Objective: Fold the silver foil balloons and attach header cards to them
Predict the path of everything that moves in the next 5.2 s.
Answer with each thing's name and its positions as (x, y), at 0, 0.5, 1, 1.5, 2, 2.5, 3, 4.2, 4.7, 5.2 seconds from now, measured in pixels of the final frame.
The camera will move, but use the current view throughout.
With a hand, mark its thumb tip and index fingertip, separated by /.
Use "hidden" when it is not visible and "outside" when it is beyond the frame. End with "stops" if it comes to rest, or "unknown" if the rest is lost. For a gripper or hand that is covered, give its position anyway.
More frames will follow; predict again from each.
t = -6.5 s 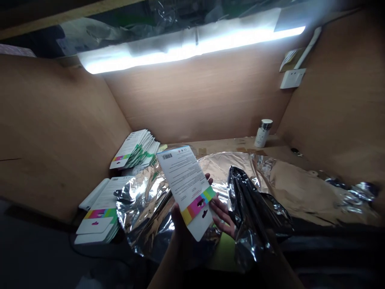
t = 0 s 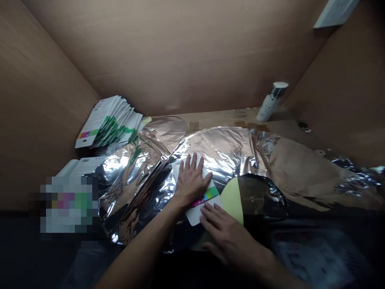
white header card sleeve with rainbow stripe: (199, 195) (196, 190) (196, 184) (195, 180) (191, 164) (191, 163) (190, 163) (178, 162) stops
left hand: (211, 175)/(203, 158) (201, 229)/(202, 197) (191, 201)/(186, 208) (186, 191)/(190, 183) (186, 174)/(188, 168) (187, 175)/(189, 167) (186, 176)/(188, 167) (176, 181)/(184, 174) (179, 181)/(183, 186) (179, 176)/(183, 179)
right hand: (204, 240)/(198, 216) (212, 218)/(206, 204) (206, 197)/(210, 204) (228, 187)/(225, 186) (234, 182)/(225, 179) (228, 178)/(228, 180) (218, 176)/(221, 180) (181, 178)/(182, 181) (186, 179)/(186, 183) (183, 178)/(187, 175)

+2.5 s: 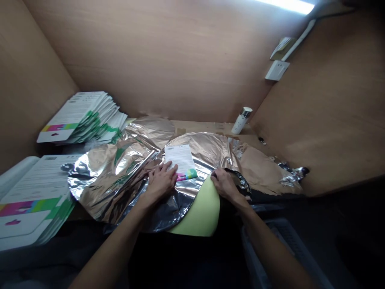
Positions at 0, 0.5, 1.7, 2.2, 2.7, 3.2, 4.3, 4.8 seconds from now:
white header card sleeve with rainbow stripe: (180, 163) (179, 163) (172, 160) (172, 160) (172, 160) (176, 164) (356, 270) (334, 285)
left hand: (176, 175)/(177, 167) (175, 175)/(177, 167) (174, 175)/(180, 170) (180, 174)/(181, 179) (175, 171)/(177, 175) (174, 183)/(178, 179) (222, 214)/(223, 206) (233, 195)/(231, 194)
right hand: (213, 176)/(212, 178) (209, 171)/(210, 176) (180, 172)/(179, 175) (185, 172)/(183, 177) (179, 173)/(181, 172) (179, 174)/(186, 176) (366, 281)/(365, 283) (331, 248)/(326, 251)

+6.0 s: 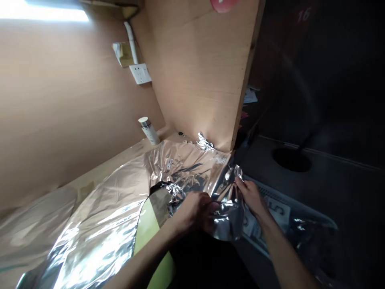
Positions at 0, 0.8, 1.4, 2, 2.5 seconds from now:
large silver foil number balloon: (126, 205) (121, 199) (113, 218) (99, 234) (94, 250)
left hand: (218, 207)/(215, 213) (149, 153)/(145, 152) (151, 159)/(159, 159) (124, 211)/(116, 204) (127, 214)/(119, 204)
right hand: (235, 179)/(235, 192) (209, 162)/(202, 158) (160, 136)/(151, 123) (133, 180)/(139, 174) (120, 167)/(125, 167)

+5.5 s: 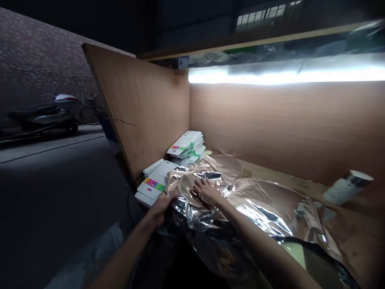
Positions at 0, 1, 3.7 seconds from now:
large silver foil number balloon: (220, 201) (221, 202) (234, 199)
left hand: (182, 190)/(177, 185) (200, 194)/(198, 179) unknown

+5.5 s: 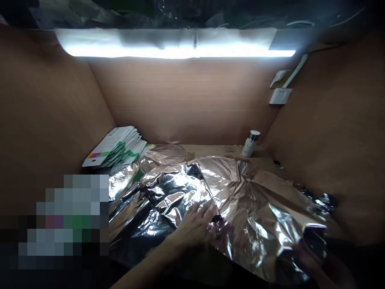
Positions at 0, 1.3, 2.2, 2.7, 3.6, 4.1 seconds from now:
large silver foil number balloon: (202, 205) (181, 216) (181, 219) (189, 205) (199, 205) (196, 197)
left hand: (220, 235)/(218, 207) (147, 229)/(154, 223) (211, 278)/(207, 229) (190, 241)/(204, 225) (178, 225)/(179, 230) (179, 209)/(178, 192)
right hand: (296, 248)/(286, 239) (203, 220)/(209, 218) (183, 182)/(191, 176) (203, 173)/(202, 171) (219, 221)/(218, 227) (218, 213)/(207, 210)

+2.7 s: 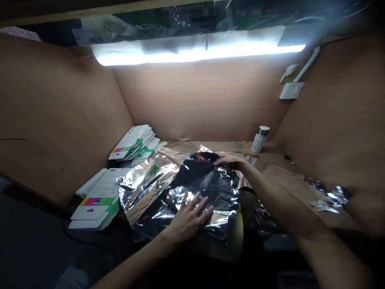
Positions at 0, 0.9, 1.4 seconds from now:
large silver foil number balloon: (202, 193) (211, 193) (207, 186)
left hand: (204, 223)/(216, 210) (192, 209)/(193, 214) (193, 196)/(191, 182)
right hand: (213, 165)/(212, 164) (229, 207)/(228, 213) (229, 201)/(218, 199)

